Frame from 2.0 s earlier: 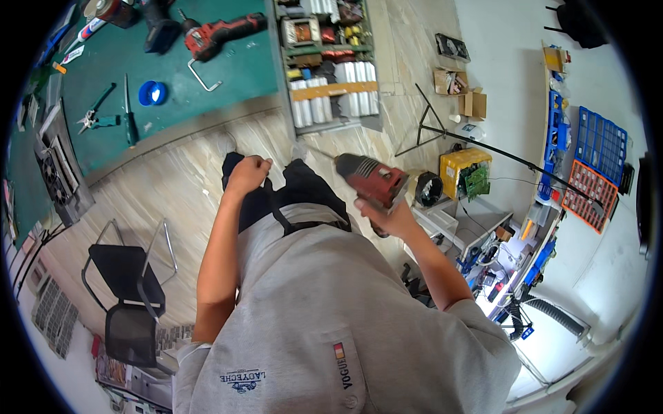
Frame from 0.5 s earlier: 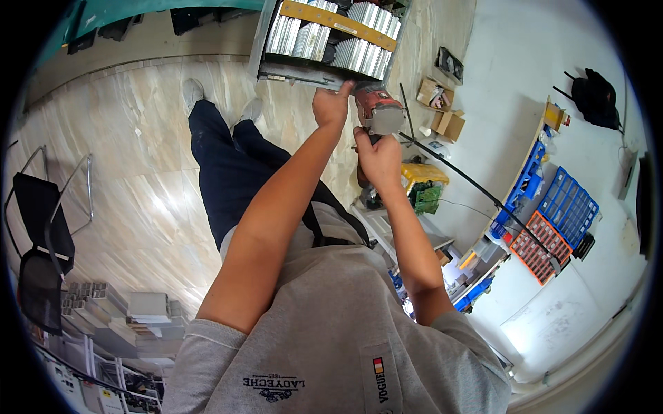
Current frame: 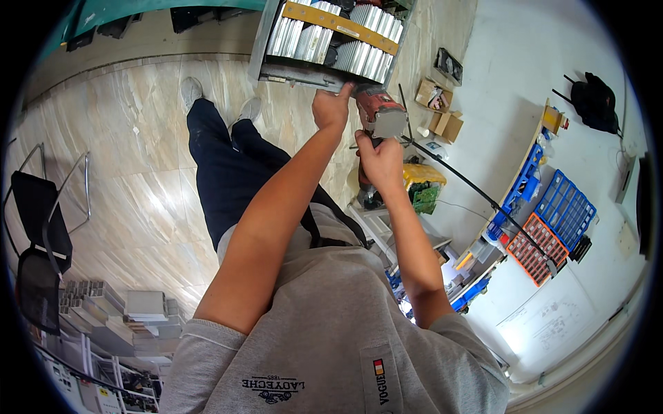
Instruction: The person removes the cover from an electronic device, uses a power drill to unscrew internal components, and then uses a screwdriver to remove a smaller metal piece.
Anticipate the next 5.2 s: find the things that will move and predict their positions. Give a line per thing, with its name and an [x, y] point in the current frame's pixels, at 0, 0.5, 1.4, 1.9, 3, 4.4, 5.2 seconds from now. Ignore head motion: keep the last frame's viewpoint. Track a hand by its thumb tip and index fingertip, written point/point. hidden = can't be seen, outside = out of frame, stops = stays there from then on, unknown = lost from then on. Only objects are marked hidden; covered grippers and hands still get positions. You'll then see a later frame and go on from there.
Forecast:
red and black cordless impact driver: [380, 118] [384, 110] [384, 128] [395, 151] [398, 176] [386, 164] [350, 109]
left hand: [351, 84]/[334, 99] [349, 85]/[334, 92] [346, 83]/[349, 88] [351, 89]/[343, 91] [343, 82]/[332, 84] [333, 99]/[330, 95] [313, 78]/[305, 77]
right hand: [358, 133]/[369, 150] [363, 130]/[371, 149] [361, 145]/[367, 156] [367, 166]/[375, 155] [371, 187]/[377, 176] [364, 177]/[369, 166] [331, 131]/[337, 142]

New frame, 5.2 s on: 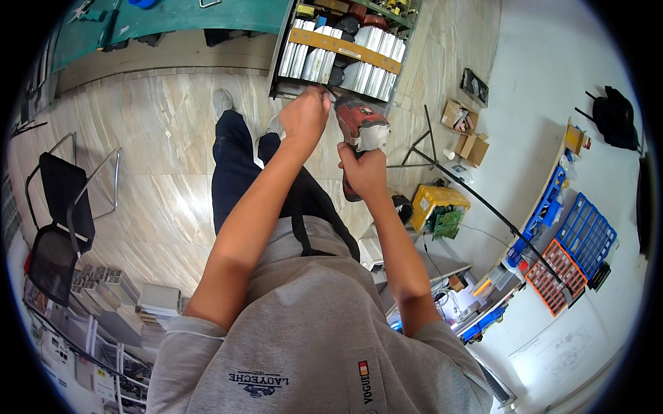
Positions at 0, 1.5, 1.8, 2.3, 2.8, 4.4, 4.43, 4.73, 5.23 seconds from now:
red and black cordless impact driver: [359, 126] [369, 150] [364, 156] [294, 127] [290, 126] [294, 125] [297, 127] [330, 180] [318, 197]
left hand: [327, 97]/[320, 95] [328, 91]/[316, 96] [313, 106]/[307, 112] [263, 130]/[259, 144] [241, 111]/[253, 115] [253, 100]/[263, 104] [251, 105]/[261, 110] [255, 125]/[274, 138] [229, 109]/[240, 117]
right hand: [340, 147]/[347, 158] [345, 171]/[350, 175] [339, 177]/[341, 171] [286, 150]/[296, 144] [281, 148]/[296, 140] [285, 151]/[299, 142] [287, 154]/[300, 143] [314, 201]/[320, 178] [313, 225]/[314, 181]

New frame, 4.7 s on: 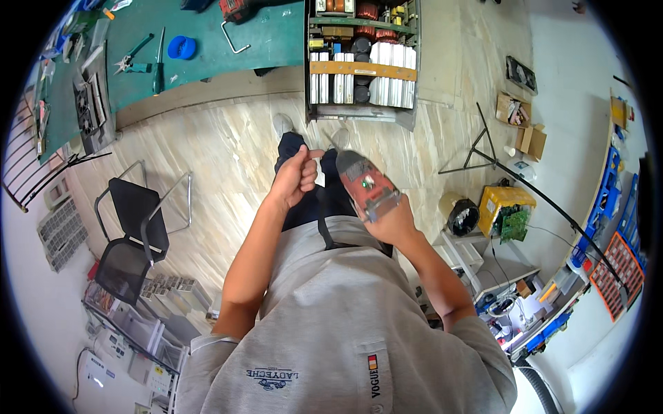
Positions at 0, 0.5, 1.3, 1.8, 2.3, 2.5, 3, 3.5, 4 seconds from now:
red and black cordless impact driver: [368, 186] [353, 201] [237, 109] [258, 66] [264, 39] [257, 36] stops
green-handled screwdriver with yellow cap: [159, 70] [159, 70] [159, 70] [162, 68] [153, 79] [135, 78] [327, 127] [394, 115] [388, 73]
left hand: [303, 145]/[322, 154] [275, 135]/[286, 140] [158, 44]/[183, 45] [166, 73]/[157, 72] [158, 88]/[149, 87] [143, 82]/[141, 82] [319, 124]/[334, 138] [376, 97]/[388, 114] [372, 60]/[385, 78]
right hand: [357, 206]/[360, 185] [352, 226]/[350, 188] [234, 136]/[245, 121] [259, 91]/[281, 64] [260, 60]/[286, 37] [244, 60]/[273, 37] [305, 148]/[345, 134] [383, 130]/[414, 118] [383, 76]/[413, 69]

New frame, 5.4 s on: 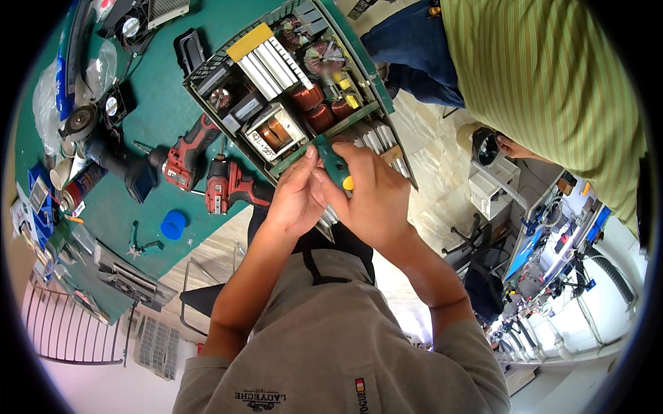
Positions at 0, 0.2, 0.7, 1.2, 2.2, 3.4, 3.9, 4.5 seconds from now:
green-handled screwdriver with yellow cap: [330, 158] [324, 155] [318, 149] [314, 144] [317, 150] [329, 121] [326, 103] [332, 101]
left hand: [304, 146]/[334, 147] [301, 145]/[330, 139] [296, 140]/[323, 136] [293, 135]/[318, 135] [296, 138]/[317, 139] [309, 98]/[341, 106] [322, 84]/[340, 107] [325, 81]/[351, 106]
right hand: [319, 174]/[341, 146] [315, 170]/[333, 142] [311, 163]/[329, 135] [298, 156]/[333, 136] [305, 159]/[324, 136] [315, 131]/[333, 112] [319, 124]/[333, 95] [326, 134]/[337, 102]

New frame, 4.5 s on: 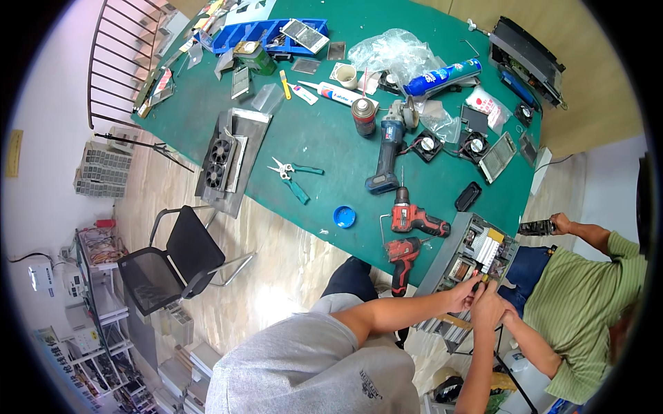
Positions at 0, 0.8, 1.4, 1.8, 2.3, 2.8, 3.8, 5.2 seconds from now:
green-handled screwdriver with yellow cap: [481, 284] [484, 288] [485, 288] [479, 291] [482, 289] [476, 293] [472, 294] [466, 335]
left hand: [479, 273]/[476, 292] [471, 290]/[483, 280] [472, 292]/[480, 283] [468, 289]/[478, 284] [452, 279]/[464, 271] [438, 272]/[445, 268] [452, 275]/[454, 271] [469, 269]/[463, 281]
right hand: [477, 292]/[490, 287] [485, 284]/[494, 282] [481, 285]/[489, 287] [479, 286]/[489, 287] [478, 286]/[485, 292] [473, 291]/[485, 295] [463, 298]/[480, 295] [461, 345]/[479, 343]

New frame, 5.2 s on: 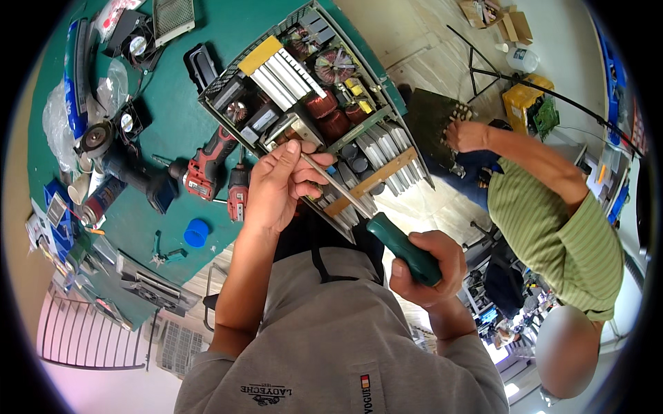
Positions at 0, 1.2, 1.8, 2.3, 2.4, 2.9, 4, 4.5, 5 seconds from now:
green-handled screwdriver with yellow cap: [387, 232] [340, 127] [344, 119] [332, 105] [329, 102] [332, 101] [339, 116] [344, 115] [343, 121]
left hand: [288, 141]/[314, 148] [324, 115]/[339, 122] [324, 114]/[339, 108] [320, 102]/[334, 109] [318, 101]/[335, 111] [319, 96]/[345, 95] [327, 94]/[360, 88] [329, 97]/[359, 94] [329, 96]/[360, 95]
right hand: [392, 257]/[417, 235] [327, 133]/[346, 119] [322, 125]/[354, 113] [310, 117]/[345, 100] [313, 113]/[341, 100] [333, 120]/[344, 98] [330, 128]/[339, 102] [336, 133]/[347, 103] [339, 140]/[350, 111]

